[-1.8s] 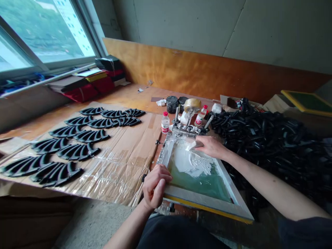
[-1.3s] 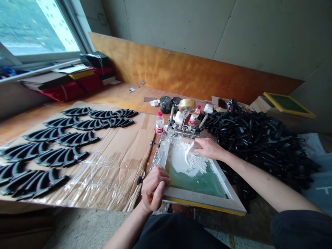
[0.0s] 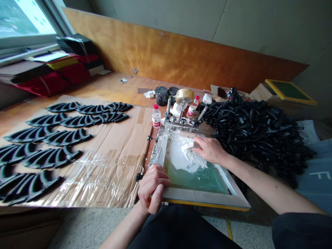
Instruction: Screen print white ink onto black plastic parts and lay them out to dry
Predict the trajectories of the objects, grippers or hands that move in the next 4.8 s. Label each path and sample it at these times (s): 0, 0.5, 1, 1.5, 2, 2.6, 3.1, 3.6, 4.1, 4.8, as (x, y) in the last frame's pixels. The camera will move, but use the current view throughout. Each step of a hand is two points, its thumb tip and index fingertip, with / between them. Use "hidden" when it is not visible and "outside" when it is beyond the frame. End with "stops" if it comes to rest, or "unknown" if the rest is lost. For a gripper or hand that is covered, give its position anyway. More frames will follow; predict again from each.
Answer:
small ink-covered squeegee: (189, 145) (192, 145) (188, 139) (184, 137) (182, 140) (184, 141) (185, 139) (206, 139) (203, 142) (185, 139)
right hand: (195, 149)/(196, 146) (196, 149)/(198, 147) (191, 142)/(192, 140) (187, 141)/(188, 137) (189, 143)/(187, 138) (188, 143)/(187, 138) (188, 143)/(188, 139) (204, 142)/(203, 140) (201, 142)/(198, 143) (188, 141)/(187, 139)

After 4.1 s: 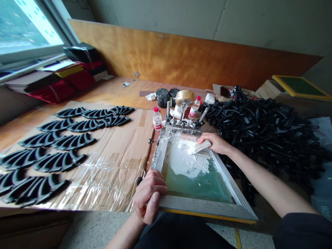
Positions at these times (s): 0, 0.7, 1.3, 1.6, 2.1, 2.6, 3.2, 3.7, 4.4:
screen printing frame with yellow edge: (193, 174) (194, 174) (194, 173) (194, 171) (202, 152) (202, 139) (211, 139) (197, 168) (186, 171)
small ink-covered squeegee: (202, 147) (182, 145) (182, 146) (187, 141) (203, 134) (203, 134) (203, 134) (203, 134) (182, 161)
curved black plastic part: hidden hidden hidden hidden hidden (219, 168) (177, 170) hidden hidden
left hand: (158, 196)/(171, 194) (158, 197)/(169, 194) (158, 197)/(169, 195) (157, 197)/(168, 194) (158, 152)/(171, 159) (161, 126)/(172, 136) (163, 128)/(173, 138) (144, 184)/(163, 175) (161, 186)/(163, 179)
right hand: (202, 145)/(199, 146) (188, 145)/(187, 142) (189, 146)/(188, 142) (190, 142)/(188, 133) (228, 145)/(225, 145) (217, 171)/(213, 167) (176, 175)/(174, 166) unknown

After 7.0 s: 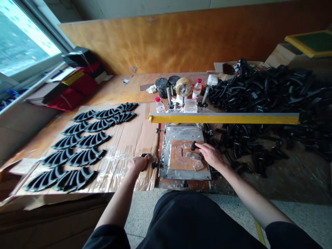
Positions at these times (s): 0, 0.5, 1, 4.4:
screen printing frame with yellow edge: (218, 118) (221, 116) (197, 153) (199, 152)
curved black plastic part: (196, 146) (185, 151) hidden (136, 162)
right hand: (202, 150)/(196, 144) (189, 154)/(184, 149) (219, 132)/(216, 129) unknown

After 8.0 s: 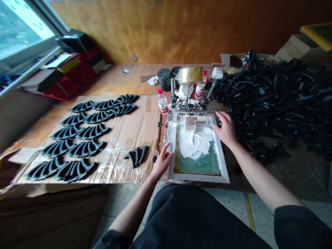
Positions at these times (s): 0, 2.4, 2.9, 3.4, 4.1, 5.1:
screen printing frame with yellow edge: (197, 147) (232, 112) (232, 112) (202, 147) (196, 147) (235, 110)
small ink-covered squeegee: (190, 125) (190, 125) (190, 125) (190, 125) (193, 154) (192, 97)
right hand: (213, 123)/(216, 113) (219, 143)/(213, 141) (181, 151)/(183, 146) (221, 135)/(216, 135) (198, 152)/(193, 154) (208, 134)/(210, 136)

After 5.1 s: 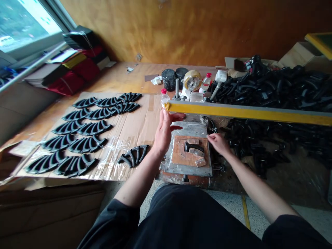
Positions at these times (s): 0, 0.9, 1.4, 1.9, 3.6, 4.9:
screen printing frame with yellow edge: (241, 112) (227, 114) (227, 114) (202, 150) (238, 118) (191, 113)
curved black plastic part: (193, 147) (121, 163) stops
curved black plastic part: hidden (225, 136) (189, 147) hidden (194, 147) (120, 165)
left hand: (167, 114)/(176, 112) (125, 161)/(128, 170) (155, 117)/(162, 117) (173, 146)/(173, 140) (163, 109)/(176, 110) (116, 160)/(120, 170)
right hand: (210, 135)/(212, 138) (224, 140)/(223, 131) (193, 150)/(188, 145) (224, 130)/(223, 126) (213, 132)/(214, 135) (134, 161)/(136, 154)

